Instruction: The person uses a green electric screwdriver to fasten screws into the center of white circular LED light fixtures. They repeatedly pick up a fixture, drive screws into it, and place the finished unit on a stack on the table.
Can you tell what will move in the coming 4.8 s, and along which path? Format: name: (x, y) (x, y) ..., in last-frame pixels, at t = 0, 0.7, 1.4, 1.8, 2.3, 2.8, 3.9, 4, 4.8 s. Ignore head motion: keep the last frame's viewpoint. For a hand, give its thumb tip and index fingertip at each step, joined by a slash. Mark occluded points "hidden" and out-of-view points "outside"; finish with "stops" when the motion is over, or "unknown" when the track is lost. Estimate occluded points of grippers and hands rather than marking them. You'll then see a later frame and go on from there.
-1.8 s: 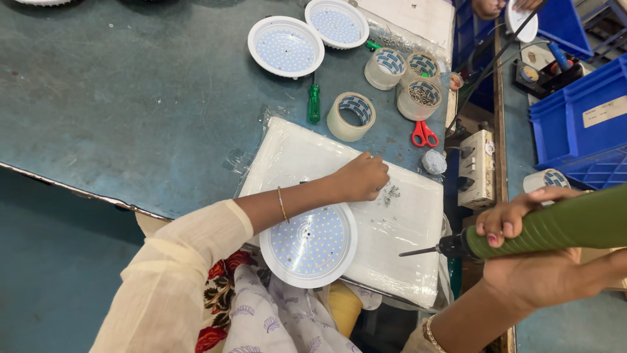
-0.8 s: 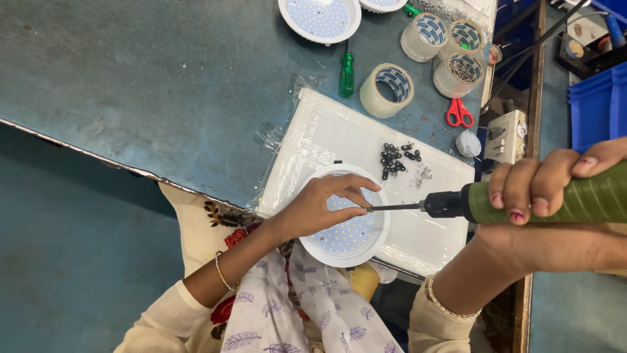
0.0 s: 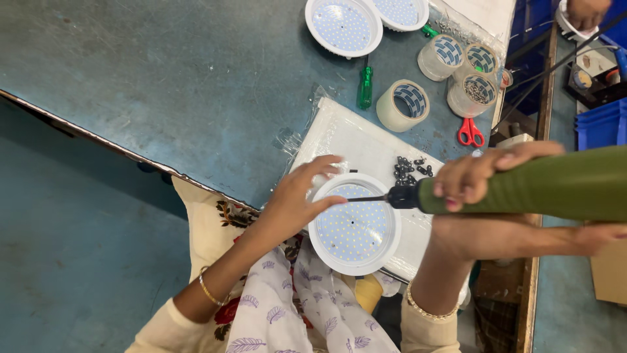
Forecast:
green electric screwdriver: (519, 186) (486, 175) (482, 176) (500, 177) (539, 199) (565, 219) (533, 222) (528, 221) (502, 255)
white round LED light fixture: (355, 224) (354, 224) (361, 223) (355, 224) (341, 218) (348, 216) (344, 205) stops
left hand: (342, 198)/(338, 161) (327, 192)/(319, 206) (331, 191)/(319, 206) (330, 199)/(315, 199) (359, 180)/(367, 174) (360, 185)/(358, 146) (345, 168)/(350, 153) (341, 166)/(342, 151) (343, 163)/(346, 156)
right hand: (614, 254)/(493, 180) (532, 233)/(430, 177) (516, 235)/(425, 173) (566, 237)/(459, 178) (626, 263)/(506, 199) outside/(525, 218) (595, 269)/(494, 222) (592, 268)/(489, 219) (550, 317)/(456, 237)

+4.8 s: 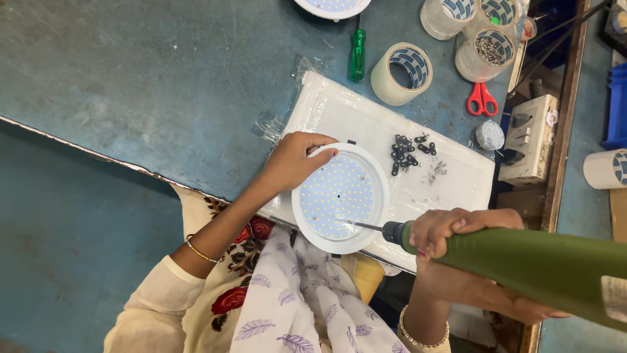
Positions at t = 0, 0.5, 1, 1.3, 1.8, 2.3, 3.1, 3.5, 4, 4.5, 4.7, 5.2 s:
green electric screwdriver: (514, 263) (549, 240) (566, 248) (563, 241) (567, 248) (560, 244) (545, 258) (526, 254) (524, 252) (608, 240) (625, 253) outside
left hand: (335, 153)/(339, 144) (351, 230)/(357, 221) (348, 223)/(356, 220) (359, 228)/(363, 219) (363, 243)/(357, 233) (365, 239)/(358, 230) (308, 169)/(291, 186) (310, 167)/(294, 186) (309, 168)/(295, 186) (330, 152)/(317, 133) (410, 178)/(409, 174) (432, 171)/(432, 174)
right hand: (569, 339)/(462, 240) (619, 308)/(495, 231) outside/(519, 241) outside/(536, 238) outside/(545, 248) outside/(534, 246) outside/(503, 241) (625, 323)/(483, 230) (597, 324)/(475, 242) outside/(617, 235) outside/(611, 250) outside/(619, 269)

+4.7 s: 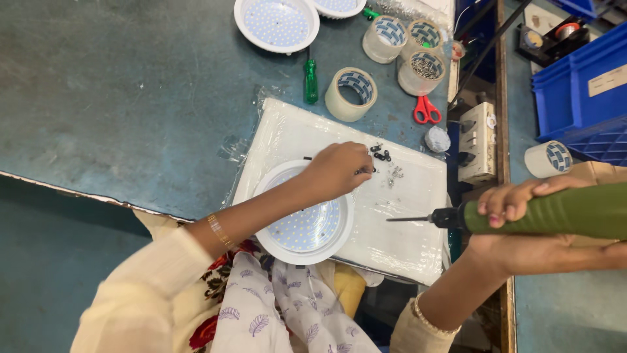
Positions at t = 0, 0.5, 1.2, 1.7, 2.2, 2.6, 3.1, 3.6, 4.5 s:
green electric screwdriver: (544, 212) (575, 226) (564, 231) (521, 227) (493, 209) (445, 150) (406, 110) (404, 117) (407, 119)
small metal screw: hidden hidden hidden (326, 231) (316, 222) (282, 202) (258, 192) (261, 190) hidden
left hand: (366, 177)/(365, 173) (390, 171)/(391, 174) (401, 179)/(400, 170) (325, 230)/(324, 211) (318, 231)/(320, 208) (266, 185)/(250, 174) (273, 181)/(266, 194) stops
right hand: (626, 265)/(532, 211) outside/(540, 226) outside/(533, 230) outside/(528, 224) (591, 274)/(472, 211) (505, 198)/(406, 153) (443, 148)/(359, 124) (435, 167)/(356, 136) (443, 170)/(361, 134)

